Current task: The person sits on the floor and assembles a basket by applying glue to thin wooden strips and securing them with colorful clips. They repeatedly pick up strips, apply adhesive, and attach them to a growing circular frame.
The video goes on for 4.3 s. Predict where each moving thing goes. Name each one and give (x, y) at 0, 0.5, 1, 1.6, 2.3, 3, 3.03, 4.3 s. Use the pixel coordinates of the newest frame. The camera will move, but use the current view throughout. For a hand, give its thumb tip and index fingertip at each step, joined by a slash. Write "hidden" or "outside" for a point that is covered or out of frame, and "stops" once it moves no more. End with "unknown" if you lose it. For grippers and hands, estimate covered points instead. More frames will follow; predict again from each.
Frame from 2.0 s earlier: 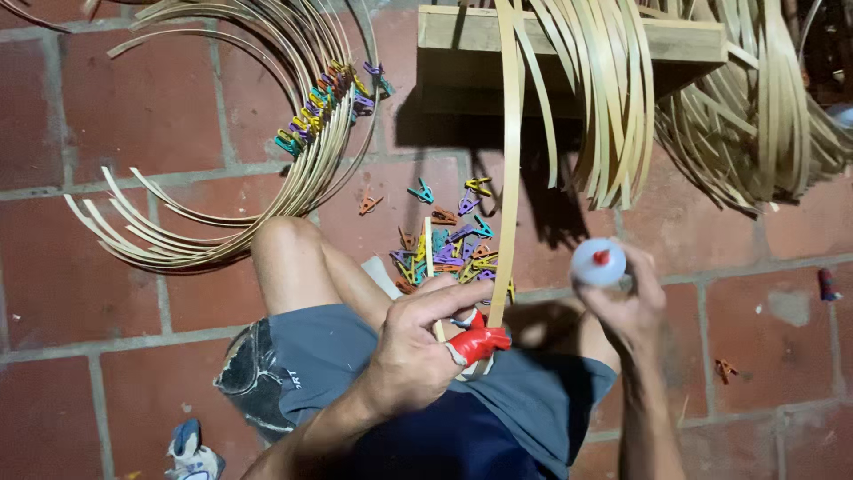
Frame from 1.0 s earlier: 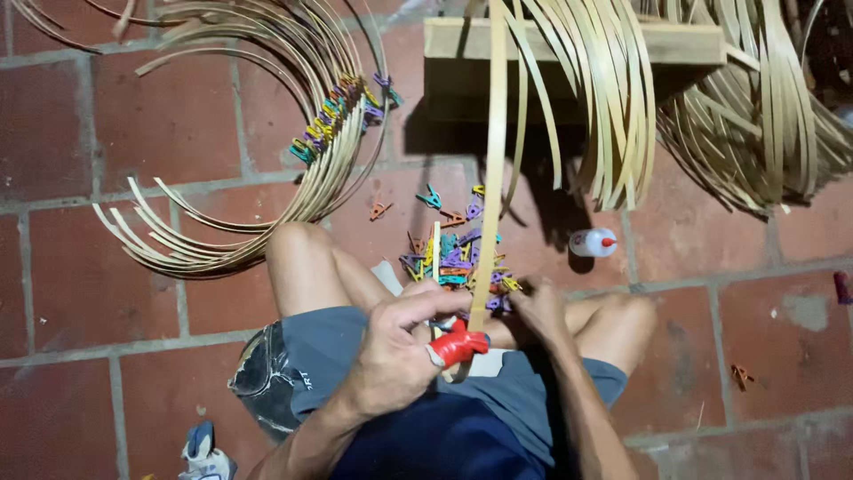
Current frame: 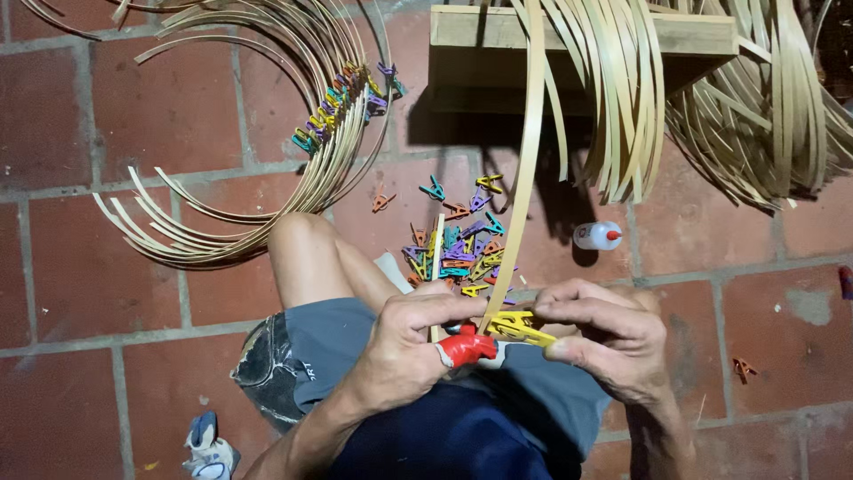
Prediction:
spliced wooden strip: (514, 240) (462, 219) (468, 228) (466, 241) (537, 240) outside outside (262, 210)
yellow clip: (522, 329) (476, 300) (468, 321) (469, 327) (496, 380) outside (10, 122) hidden
purple clip: hidden hidden hidden (533, 257) (328, 240) outside outside (277, 163)
left hand: (482, 349)/(490, 309) (433, 332)/(440, 280) (431, 344)/(426, 318) (431, 348)/(429, 326) (449, 380)/(458, 358) (31, 222)/(24, 212) (43, 204)/(37, 195) (309, 206)/(315, 196)
right hand: (558, 341)/(548, 301) (504, 279)/(509, 286) (481, 263)/(491, 268) (517, 261)/(534, 255) (387, 372)/(379, 346) (529, 288)/(528, 279) (526, 298)/(526, 290) (496, 162)/(498, 157)

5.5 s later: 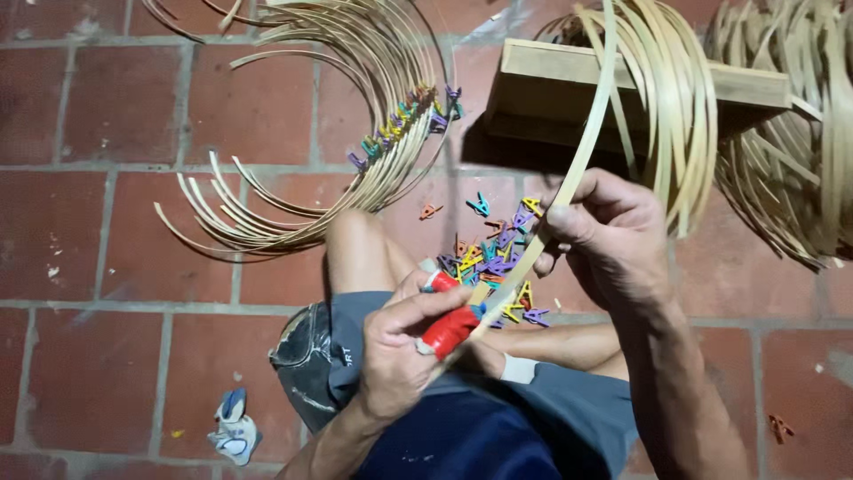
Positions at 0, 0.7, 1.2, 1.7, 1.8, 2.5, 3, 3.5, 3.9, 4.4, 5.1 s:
thin wooden strip: (473, 300) (406, 247) (443, 283) (425, 299) (391, 271) (455, 272) (423, 265) (432, 265) (459, 220) (472, 380) (468, 398)
thin wooden strip: (589, 140) (636, 85) (544, 105) (540, 114) (542, 112) (576, 118) (576, 118) (606, 121) (578, 114) (476, 183) (483, 183)
left hand: (466, 330)/(467, 287) (461, 317)/(450, 283) (442, 307)/(433, 274) (443, 301)/(404, 260) (449, 298)/(405, 257) (436, 306)/(442, 270) (455, 312)/(465, 275) (466, 317)/(478, 275) (492, 311)/(489, 270) (483, 339)/(486, 295) (490, 348)/(488, 301)
right hand: (556, 208)/(546, 197) (550, 178)/(546, 173) (503, 194)/(495, 200) (471, 245)/(475, 227) (454, 275)/(465, 239) (516, 218)/(495, 232) (524, 227)/(500, 235) (532, 239)/(513, 236) (520, 280)/(511, 243) (530, 311)/(529, 264) (612, 266)/(641, 265)

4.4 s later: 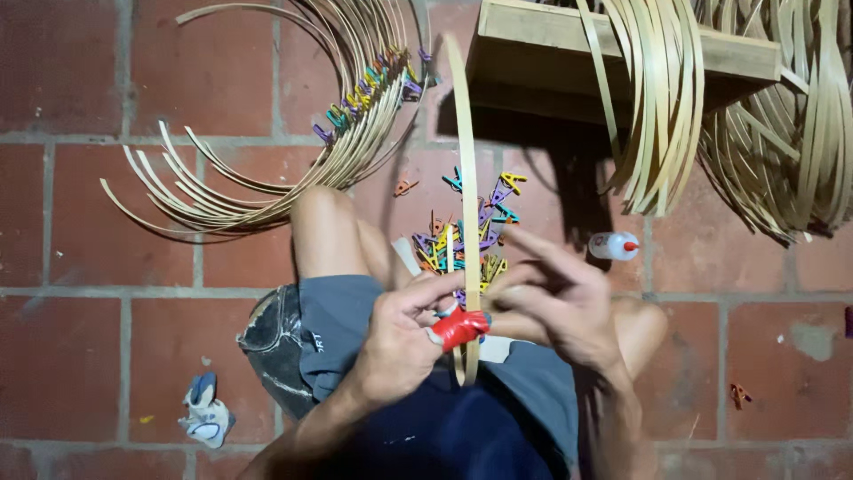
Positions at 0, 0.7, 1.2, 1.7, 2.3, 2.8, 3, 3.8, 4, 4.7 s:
glue bottle with red cap: (612, 245) (609, 255) (603, 251) (610, 325) (601, 326) (615, 290) (632, 239) (605, 250) stops
thin wooden strip: (464, 371) (461, 391) (466, 387) (483, 396) (478, 403) (474, 399) (469, 384) (464, 376) (461, 386) (441, 299)
thin wooden strip: (468, 160) (475, 160) (472, 154) (510, 160) (511, 171) (500, 163) (486, 157) (509, 143) (526, 147) (534, 170)
purple clip: hidden hidden hidden hidden hidden hidden hidden hidden (532, 280) (511, 349)
left hand: (475, 328)/(479, 282) (483, 338)/(480, 288) (480, 329)/(483, 284) (509, 353)/(512, 297) (512, 362)/(515, 298) (501, 355)/(504, 300) (483, 342)/(484, 288) (489, 334)/(489, 291) (489, 345)/(493, 300) (483, 375)/(500, 326)
right hand: (524, 296)/(523, 245) (606, 241)/(634, 240) (585, 250)/(620, 240) (607, 358)/(641, 299) (602, 362)/(602, 296) (599, 317)/(632, 250) (610, 251)/(640, 229) (521, 298)/(524, 290) (537, 296)/(534, 281) (534, 365)/(515, 325)

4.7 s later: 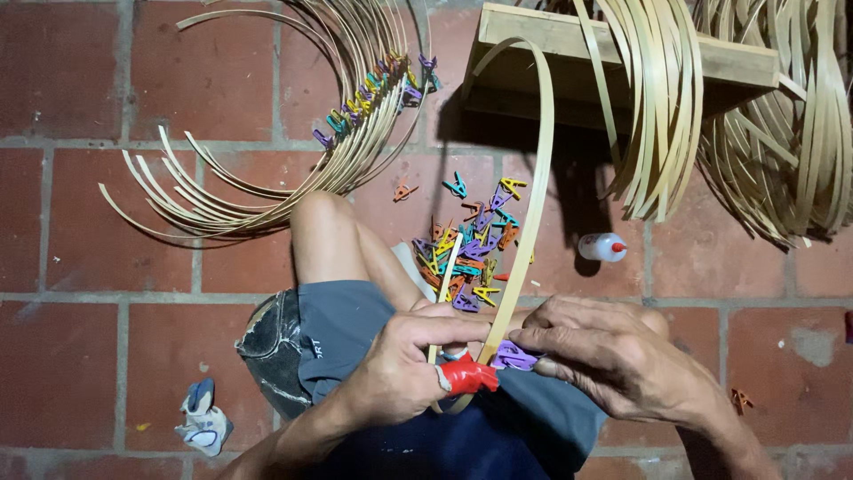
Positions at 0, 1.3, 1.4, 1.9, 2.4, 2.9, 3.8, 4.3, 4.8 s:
thin wooden strip: (441, 300) (444, 285) (447, 401) (433, 397) (418, 393) (6, 174) (179, 225) hidden hidden
thin wooden strip: (542, 173) (507, 172) (487, 195) (549, 171) (478, 153) (221, 28) hidden hidden hidden
thin wooden strip: hidden hidden hidden hidden hidden (575, 65) (603, 46) (480, 127) (524, 182)
purple clip: (514, 356) (506, 345) (500, 347) (510, 380) (461, 344) (231, 106) hidden hidden hidden
yellow clip: hidden (561, 228) (597, 181) (419, 349) (381, 313) (198, 102) hidden hidden hidden
left hand: (486, 382)/(504, 333) (472, 368)/(481, 329) (469, 371)/(473, 334) (472, 394)/(470, 384) (396, 359)/(409, 327) (219, 117)/(209, 127) (292, 179)/(287, 160) (427, 54)/(456, 43) (450, 182)/(456, 132)
right hand: (538, 372)/(519, 332) (556, 219)/(561, 214) (588, 200)/(590, 191) (412, 371)/(394, 342) (641, 187)/(634, 155) (546, 317)/(545, 307) (595, 120)/(605, 127) (500, 257)/(493, 256) (683, 141)/(684, 135)

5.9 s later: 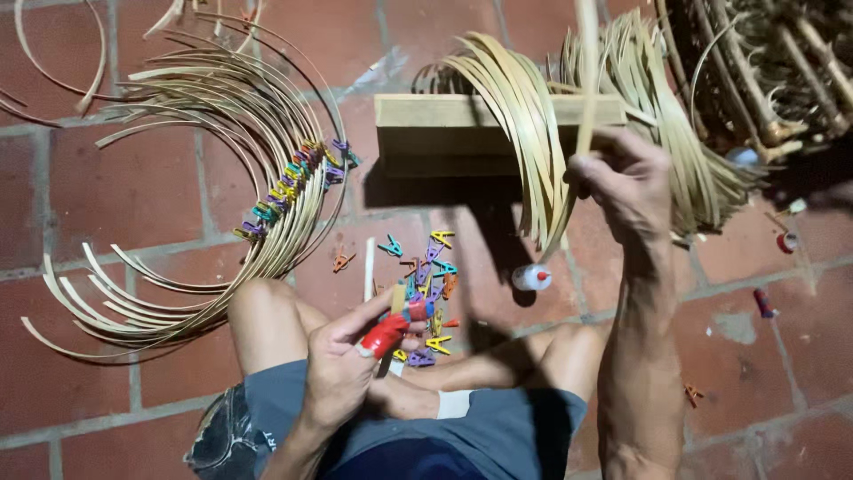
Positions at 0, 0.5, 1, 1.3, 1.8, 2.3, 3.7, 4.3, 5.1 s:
glue bottle with red cap: (530, 277) (530, 277) (530, 277) (530, 277) (530, 277) (530, 277) (530, 277) (512, 291) (441, 340)
thin wooden strip: (397, 304) (383, 327) (382, 325) (369, 341) (320, 340) (325, 336) (375, 392) (360, 414) (344, 410)
thin wooden strip: (588, 100) (554, 125) (575, 118) (475, 135) (378, 174) (395, 179) (377, 224) (391, 222) (405, 229)
left hand: (389, 338)/(394, 291) (384, 349)/(388, 308) (382, 345)/(385, 302) (375, 367)/(378, 321) (364, 377)/(366, 335) (364, 377)/(366, 339) (403, 384)/(396, 333) (414, 391)/(406, 340) (423, 399)/(420, 349)
right hand: (576, 167)/(577, 146) (554, 181)/(558, 173) (559, 173)/(559, 173) (466, 188)/(467, 186) (376, 226)/(381, 229) (385, 240)/(385, 237) (512, 297)/(543, 288) (506, 306)/(527, 270) (484, 375)/(469, 313)

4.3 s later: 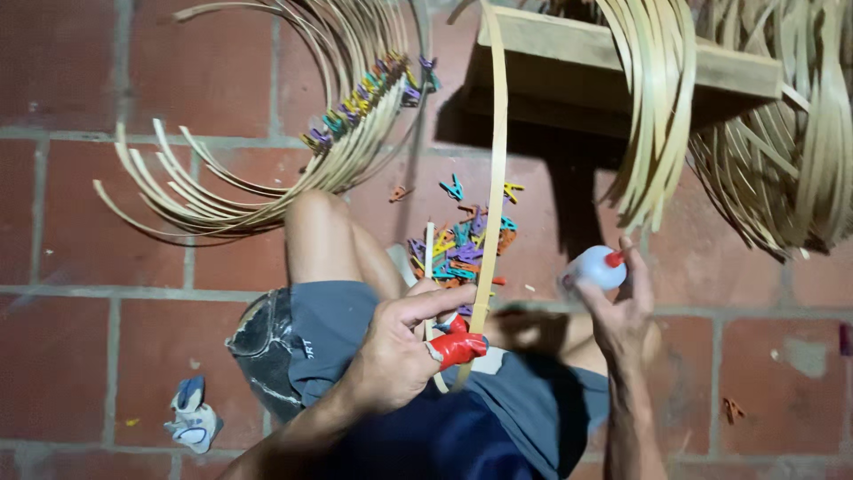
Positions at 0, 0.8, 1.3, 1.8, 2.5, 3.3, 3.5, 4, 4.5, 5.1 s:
glue bottle with red cap: (597, 269) (560, 327) (551, 317) (544, 315) (612, 270) (597, 266) stops
thin wooden strip: (450, 383) (462, 391) (457, 391) (452, 393) (452, 375) (441, 384) (437, 388) (439, 399) (432, 281) (421, 272)
thin wooden strip: (498, 160) (513, 172) (510, 172) (501, 178) (483, 173) (487, 160) (498, 159) (511, 161) (498, 163) (467, 159)
orange clip: hidden hidden hidden hidden hidden (516, 259) (529, 271) (496, 348) (491, 352) (480, 339)
left hand: (477, 350)/(479, 294) (484, 361)/(492, 308) (484, 363)/(490, 306) (480, 363)/(485, 306) (457, 351)/(465, 296) (464, 352)/(466, 302) (464, 358)/(467, 308) (468, 374)/(471, 324) (451, 374)/(458, 326) (438, 372)/(444, 320)
right hand: (580, 282)/(617, 249) (561, 359)/(572, 292) (559, 350)/(564, 290) (556, 348)/(555, 292) (600, 269)/(629, 258) (522, 265)/(524, 251) (527, 275)/(532, 263) (517, 361)/(496, 334) (553, 247)/(543, 240) (513, 197)/(522, 210)

